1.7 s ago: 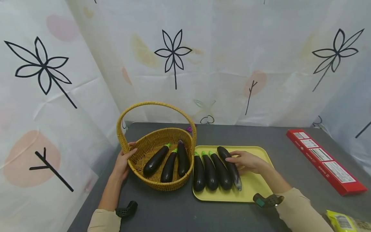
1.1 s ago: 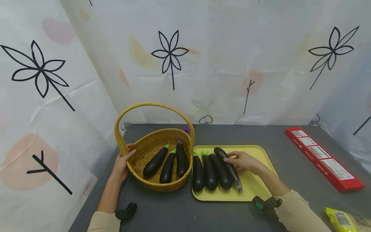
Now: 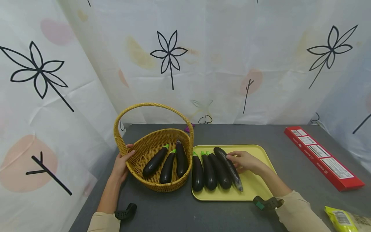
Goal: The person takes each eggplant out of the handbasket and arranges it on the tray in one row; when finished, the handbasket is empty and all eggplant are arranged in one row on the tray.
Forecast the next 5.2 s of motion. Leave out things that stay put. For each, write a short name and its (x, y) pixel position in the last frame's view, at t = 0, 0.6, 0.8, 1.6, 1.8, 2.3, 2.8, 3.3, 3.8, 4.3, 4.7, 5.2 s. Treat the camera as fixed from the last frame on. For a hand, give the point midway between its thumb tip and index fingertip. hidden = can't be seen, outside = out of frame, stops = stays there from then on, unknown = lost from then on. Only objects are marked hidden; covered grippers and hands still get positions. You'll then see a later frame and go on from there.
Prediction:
dark eggplant with green stem: (155, 161) (155, 161) (155, 161) (155, 161) (155, 161) (155, 161) (155, 161) (145, 160) (144, 156) (142, 155) (144, 153) (153, 149)
right hand: (227, 157) (232, 145) (228, 142) (179, 151) (171, 148) (163, 144) (156, 144) (152, 145) (150, 146) (144, 149) (143, 151) (149, 145)

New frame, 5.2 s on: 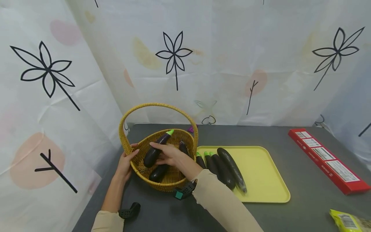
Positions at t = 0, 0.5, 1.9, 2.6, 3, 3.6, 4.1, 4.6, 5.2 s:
dark eggplant with green stem: (157, 149) (161, 152) (190, 164) (219, 173) (237, 161) (249, 161) (247, 167) (247, 171) (245, 171)
right hand: (153, 145) (158, 148) (183, 161) (213, 168) (233, 157) (245, 157) (242, 162) (241, 164) (245, 162)

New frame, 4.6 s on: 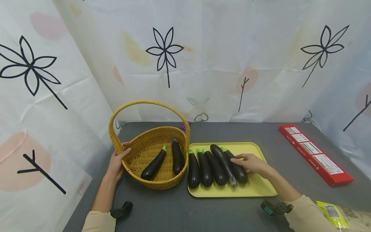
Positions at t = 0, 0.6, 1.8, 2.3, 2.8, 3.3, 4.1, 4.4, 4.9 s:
dark eggplant with green stem: (154, 164) (154, 164) (154, 164) (154, 164) (154, 164) (152, 164) (147, 163) stops
right hand: (233, 160) (237, 158) (213, 146) (181, 152) (163, 151) (158, 152) (148, 155) (144, 158) (145, 158)

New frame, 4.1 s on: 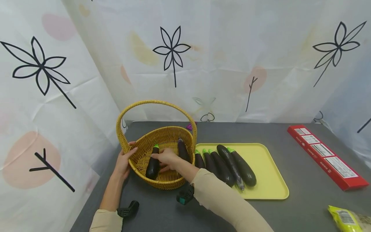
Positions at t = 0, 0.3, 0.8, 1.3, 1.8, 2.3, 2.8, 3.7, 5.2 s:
dark eggplant with green stem: (154, 163) (153, 163) (153, 161) (155, 156) (165, 153) (177, 159) (197, 167) (251, 156) (254, 167)
right hand: (154, 155) (151, 157) (151, 158) (154, 151) (164, 147) (176, 152) (196, 158) (252, 151) (254, 163)

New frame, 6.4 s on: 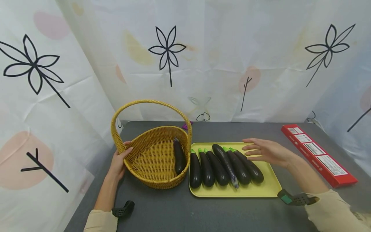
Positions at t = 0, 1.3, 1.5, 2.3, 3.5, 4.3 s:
dark eggplant with purple-grey stem: (180, 157) (180, 157) (180, 157) (175, 159) (166, 161) (162, 155)
right hand: (246, 143) (172, 140) (171, 137) (173, 138) (160, 155) (159, 150)

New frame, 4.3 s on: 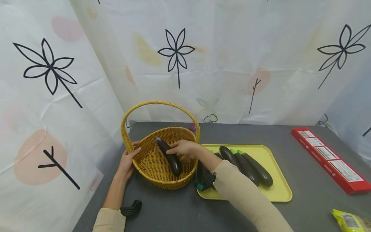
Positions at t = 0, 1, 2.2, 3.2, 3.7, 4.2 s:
dark eggplant with purple-grey stem: (170, 156) (197, 168) (269, 159) (267, 169) stops
right hand: (167, 151) (194, 161) (268, 154) (266, 164) (268, 161) (269, 160)

